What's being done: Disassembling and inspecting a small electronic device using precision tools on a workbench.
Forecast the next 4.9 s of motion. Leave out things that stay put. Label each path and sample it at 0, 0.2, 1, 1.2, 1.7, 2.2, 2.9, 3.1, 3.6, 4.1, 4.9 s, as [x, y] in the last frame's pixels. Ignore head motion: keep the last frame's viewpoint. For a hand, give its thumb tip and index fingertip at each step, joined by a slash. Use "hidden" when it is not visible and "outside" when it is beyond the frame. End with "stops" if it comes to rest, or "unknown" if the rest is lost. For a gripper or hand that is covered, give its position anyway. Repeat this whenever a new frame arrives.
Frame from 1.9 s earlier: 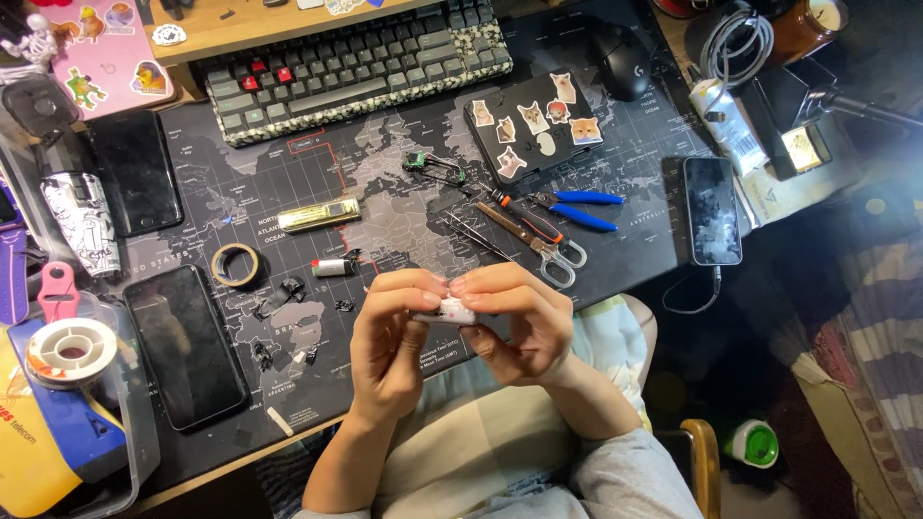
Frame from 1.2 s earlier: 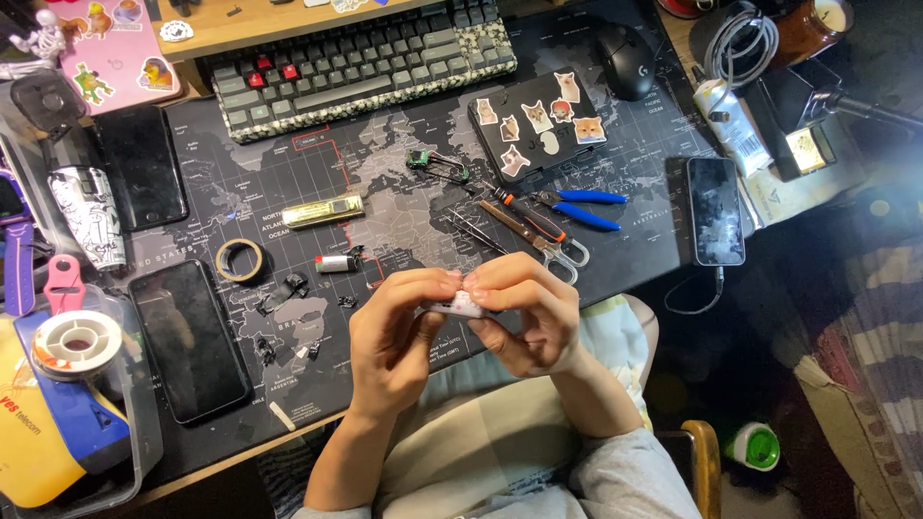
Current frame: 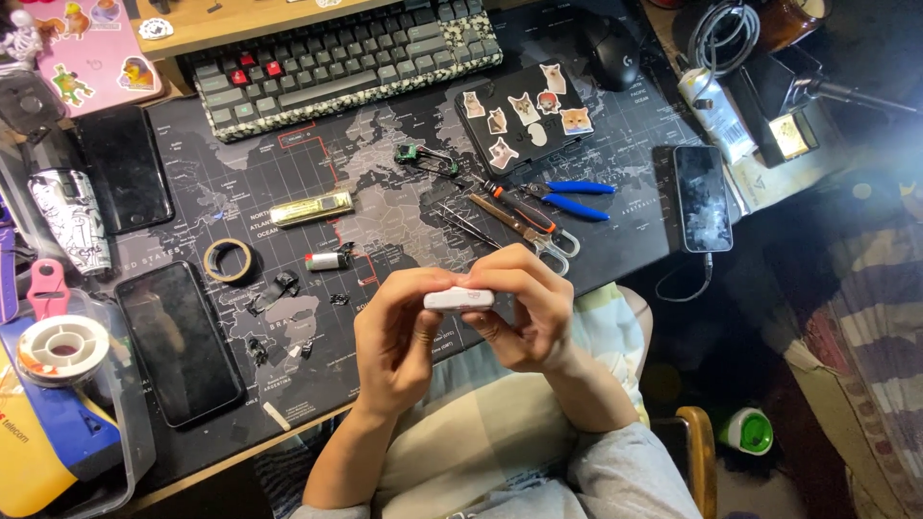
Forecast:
white plastic device casing: [459, 298] [448, 285] [464, 305] [463, 308] [447, 299] [458, 286] [436, 293] [449, 292] [464, 316] [465, 323] [450, 355]
left hand: [436, 307]/[448, 280] [415, 294]/[426, 269] [451, 315]/[462, 289] [450, 316]/[459, 296] [437, 317]/[430, 289] [435, 300]/[418, 274] [425, 306]/[431, 283] [434, 306]/[428, 283] [460, 327]/[466, 305] [456, 330]/[433, 314] [431, 339]/[431, 306]
right hand: [461, 311]/[463, 283] [454, 307]/[456, 266] [462, 304]/[461, 291] [459, 305]/[459, 293] [462, 307]/[459, 284] [472, 297]/[475, 269] [452, 310]/[457, 287] [469, 301]/[471, 283] [473, 316]/[467, 304] [474, 318]/[474, 292] [450, 351]/[459, 318]

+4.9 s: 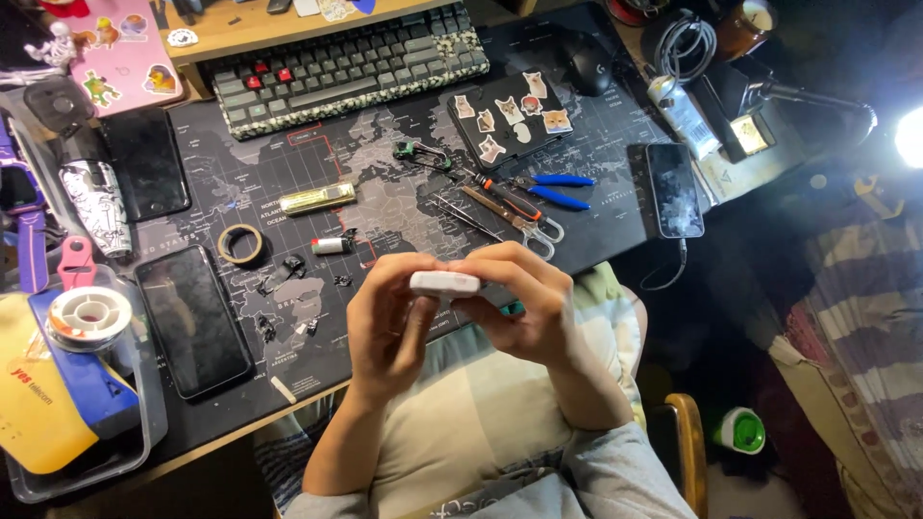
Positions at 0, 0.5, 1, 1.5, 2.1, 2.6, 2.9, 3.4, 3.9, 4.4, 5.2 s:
white plastic device casing: [444, 284] [430, 272] [432, 269] [460, 282] [443, 318] [559, 165] [580, 163] [592, 163] stops
green circuit board in black frame: [423, 154] [423, 154] [423, 154] [423, 154] [423, 154] [423, 154] [423, 154] [423, 154] [413, 149] [404, 247] [423, 269]
left hand: [428, 293]/[427, 262] [429, 278]/[409, 252] [440, 275]/[427, 232] [452, 304]/[455, 302] [433, 322]/[432, 310] [362, 303]/[358, 261] [329, 294]/[331, 261] [316, 270]/[321, 249] [326, 254]/[336, 246] [401, 272]/[385, 231] [420, 283]/[408, 256]
right hand: [445, 297]/[452, 268] [446, 290]/[441, 253] [453, 272]/[440, 241] [493, 274]/[455, 246] [449, 330]/[449, 296] [567, 179]/[576, 175] [582, 179]/[594, 161] [477, 190]/[481, 156] [415, 155]/[421, 137] [410, 255]/[407, 234] [432, 271]/[428, 252]

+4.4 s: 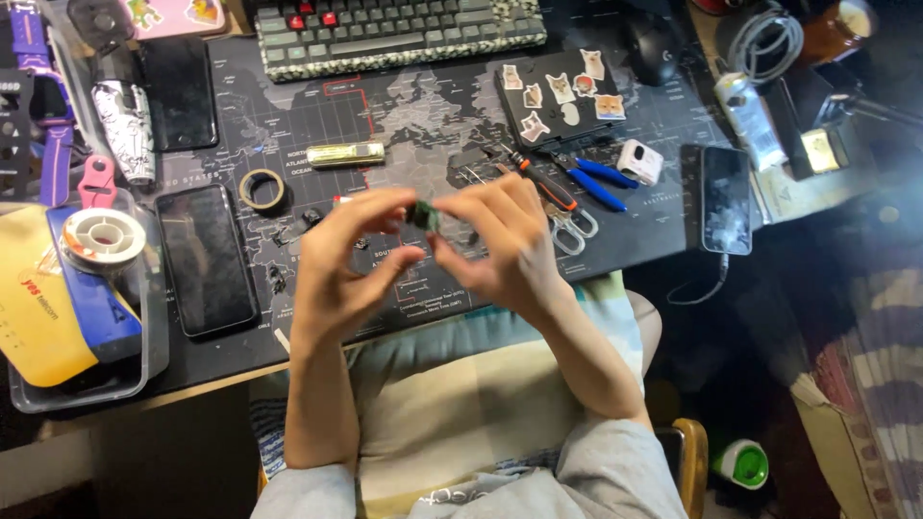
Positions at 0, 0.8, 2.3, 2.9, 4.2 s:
green circuit board in black frame: [427, 218] [442, 240] [452, 234] stops
left hand: [420, 243]/[409, 197] [437, 258]/[429, 228] [432, 253]/[437, 226] [433, 247]/[437, 217] [437, 245]/[440, 217]
right hand: [432, 228]/[432, 205] [453, 247]/[451, 227] [457, 239]/[454, 230] [456, 234]/[450, 225] [467, 217]/[465, 218]

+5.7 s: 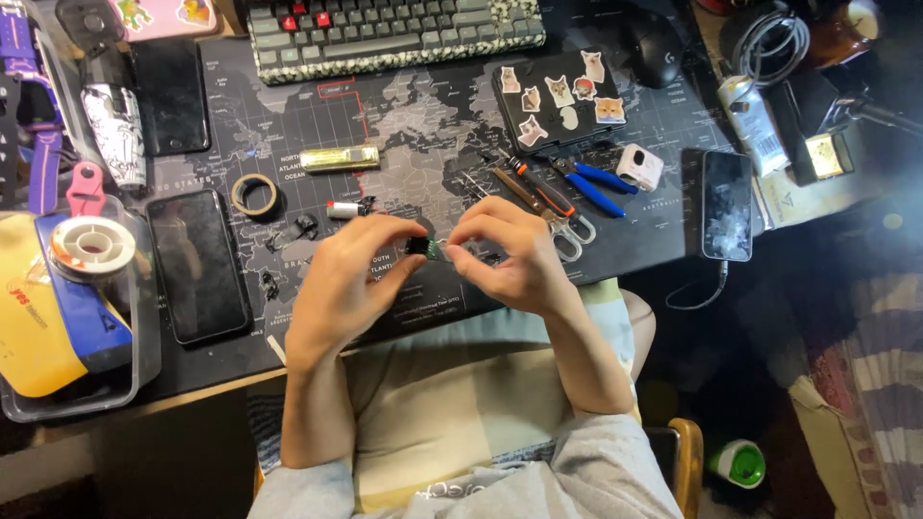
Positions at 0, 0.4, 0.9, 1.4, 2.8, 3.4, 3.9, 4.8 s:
green circuit board in black frame: [433, 249] [400, 265] [409, 267] [409, 267] [409, 267] [409, 267] [415, 268] [417, 277]
small silver battery with red end: [345, 211] [345, 211] [345, 211] [352, 197] [490, 313] [469, 314] [451, 282] [426, 264]
left hand: [417, 258]/[423, 233] [387, 279]/[385, 260] [302, 239]/[284, 201] [346, 212]/[343, 198] [467, 312]/[480, 296] [469, 327]/[467, 312] [399, 269]/[393, 249] [407, 277]/[403, 259]
right hand: [451, 244]/[450, 244] [410, 258]/[411, 259] [475, 218]/[450, 220] [536, 199]/[512, 200] [497, 324]/[493, 296] [467, 330]/[473, 296] [457, 279]/[451, 270] [434, 261]/[426, 253]

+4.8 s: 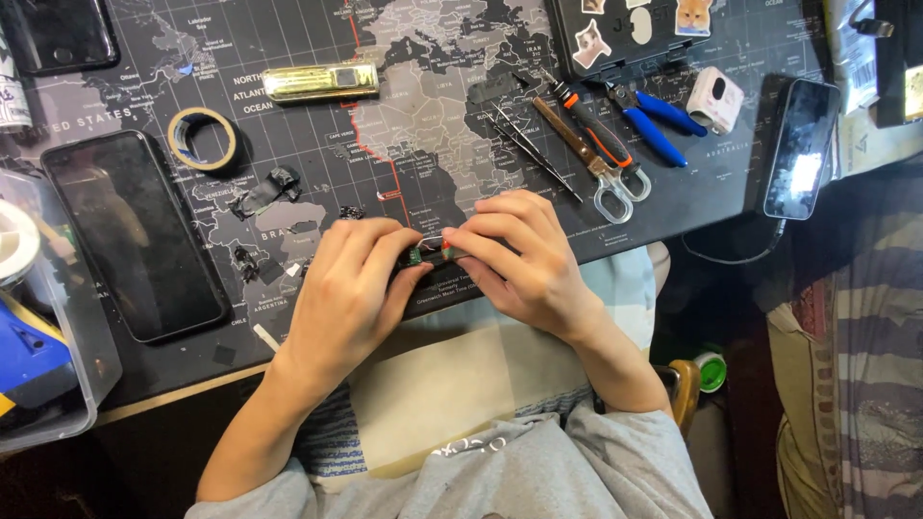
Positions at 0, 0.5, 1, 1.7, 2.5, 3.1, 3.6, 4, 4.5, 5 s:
green circuit board in black frame: [430, 252] [438, 248] [438, 249] [448, 262] [451, 255] stops
small silver battery with red end: [448, 248] [571, 266] [528, 256] [485, 269] [529, 243] [477, 286] [479, 292] [479, 293] [489, 293] [480, 301]
left hand: [420, 256]/[416, 236] [423, 256]/[419, 234] [426, 257]/[420, 234] [444, 273]/[444, 249] [449, 264]/[445, 238] [480, 298]/[477, 258] [458, 296]/[466, 279] [457, 290]/[468, 282] [460, 291]/[475, 297] [444, 306]/[470, 310]
right hand: [457, 243]/[449, 235] [549, 269]/[561, 245] [507, 256]/[517, 238] [481, 260]/[482, 255] [520, 246]/[529, 235] [484, 290]/[482, 285] [493, 319]/[483, 271] [496, 291]/[492, 290] [507, 275]/[501, 285] [557, 261]/[534, 271]

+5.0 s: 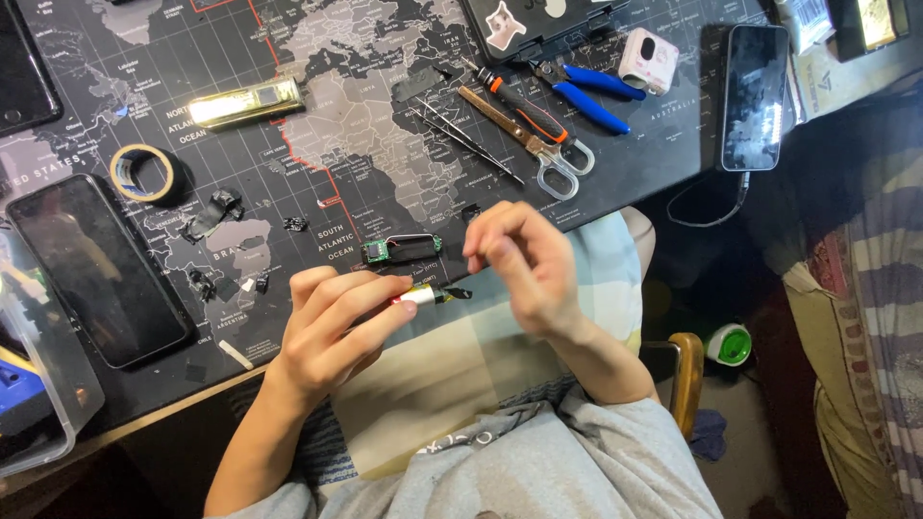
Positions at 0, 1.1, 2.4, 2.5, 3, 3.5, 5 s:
small silver battery with red end: [418, 296] [400, 286] [420, 315] [422, 319] [432, 326] [441, 340] [415, 316]
small scrap of black tape: [459, 293] [461, 226] [461, 281] [463, 284] [472, 292] [475, 298] [463, 187]
left hand: [387, 305]/[415, 306] [388, 291]/[384, 279] [411, 325]/[403, 312] [417, 331]/[407, 321] [419, 339]/[416, 344] [436, 356]/[437, 328] [419, 326]/[422, 307]
right hand: [491, 248]/[477, 261] [463, 246]/[446, 239] [456, 302]/[454, 290] [458, 306]/[457, 294] [472, 318]/[467, 306] [465, 317]/[466, 315] [557, 167]/[530, 159]

